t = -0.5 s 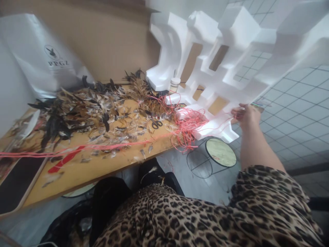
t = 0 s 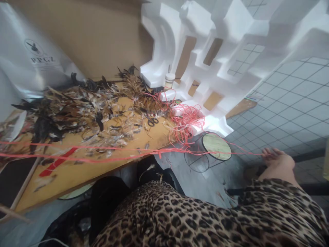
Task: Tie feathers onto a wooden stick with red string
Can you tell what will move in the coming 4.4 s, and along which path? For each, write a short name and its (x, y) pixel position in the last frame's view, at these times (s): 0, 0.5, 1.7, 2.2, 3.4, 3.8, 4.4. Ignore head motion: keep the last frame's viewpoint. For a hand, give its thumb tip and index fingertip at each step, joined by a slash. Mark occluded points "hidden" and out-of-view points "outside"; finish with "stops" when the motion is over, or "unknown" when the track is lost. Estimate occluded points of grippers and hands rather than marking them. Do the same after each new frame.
wooden stick with dark feathers: hidden (42, 69) outside (83, 99) (50, 113) (82, 98) (71, 103)
red string: (115, 152) (117, 170) (143, 141) (145, 156) (145, 142) (145, 153) (135, 124)

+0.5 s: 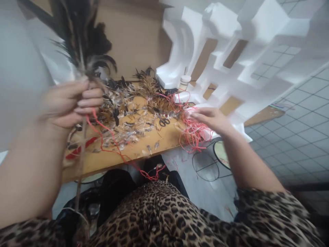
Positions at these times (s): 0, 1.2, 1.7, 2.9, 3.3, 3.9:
wooden stick with dark feathers: (84, 69) (51, 78) (111, 95) (81, 105) (108, 94) (99, 98)
red string: (131, 162) (155, 139) (157, 154) (158, 140) (156, 150) (150, 122)
left hand: (99, 83)/(88, 92) (55, 89)/(56, 91) (109, 112)/(109, 125) (92, 117)/(81, 119) (117, 106)/(121, 108) (109, 109)/(98, 115)

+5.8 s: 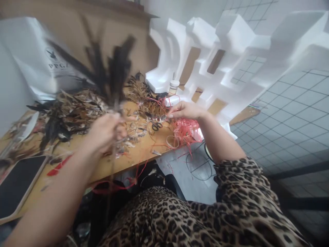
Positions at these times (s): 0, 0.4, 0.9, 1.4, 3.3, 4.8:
wooden stick with dark feathers: (115, 104) (139, 109) (116, 109) (120, 108) hidden (112, 111)
red string: (141, 165) (153, 133) (158, 116) (149, 149) hidden (131, 153)
left hand: (122, 115)/(123, 119) (147, 115)/(142, 120) (124, 116)/(119, 120) (128, 115)/(122, 120) unknown
right hand: (168, 118)/(168, 119) (167, 115)/(163, 117) (195, 103)/(195, 104) (148, 123)/(144, 116) (155, 109)/(149, 102) (159, 128)/(158, 124)

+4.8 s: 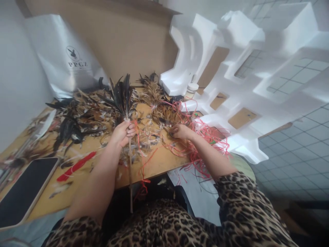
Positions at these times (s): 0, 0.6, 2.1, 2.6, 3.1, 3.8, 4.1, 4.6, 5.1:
wooden stick with dark feathers: (126, 115) (129, 118) (142, 120) (138, 121) (133, 119) (125, 115) stops
black-handled scissors: (172, 130) (167, 135) (149, 135) (174, 121) (151, 139) (149, 131) (147, 133) stops
left hand: (134, 120)/(129, 124) (133, 123)/(129, 129) (146, 131)/(141, 135) (143, 129)/(139, 131) (136, 127)/(136, 128) (129, 124)/(128, 126) stops
right hand: (174, 136)/(172, 131) (171, 142)/(163, 136) (150, 140)/(144, 138) (168, 124)/(164, 123) (145, 146)/(145, 136) (147, 135)/(150, 131) (148, 139)/(150, 134) (149, 139)/(151, 134) (144, 141)/(147, 138)

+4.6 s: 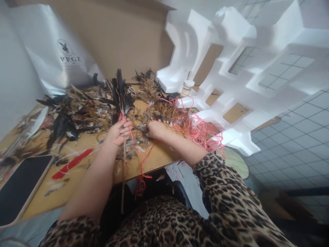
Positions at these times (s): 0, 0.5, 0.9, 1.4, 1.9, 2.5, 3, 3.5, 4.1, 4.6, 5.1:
wooden stick with dark feathers: (123, 111) (123, 112) (124, 112) (126, 114) (126, 113) (121, 114) (128, 119) (127, 128) (145, 129) (122, 132) (124, 133)
red string: (141, 165) (141, 165) (141, 166) (143, 161) (143, 160) (144, 154) (146, 159) (143, 163) (144, 170) (141, 168) (144, 169)
left hand: (127, 120)/(128, 121) (127, 120)/(126, 121) (127, 120)/(127, 122) (129, 121)/(128, 123) (130, 120)/(129, 122) (129, 118)/(126, 122) (133, 127)/(135, 127) (133, 134)/(127, 141) (139, 145)/(136, 143) (126, 139)/(125, 145) (129, 143)/(126, 147)
right hand: (147, 135)/(149, 130) (142, 137)/(145, 134) (142, 135)/(141, 133) (161, 121)/(161, 124) (162, 117)/(162, 117) (137, 120)/(136, 124) (141, 121)/(137, 123) (140, 121)/(135, 122) (130, 133)/(126, 136) (131, 134)/(130, 137) (127, 138)/(132, 142)

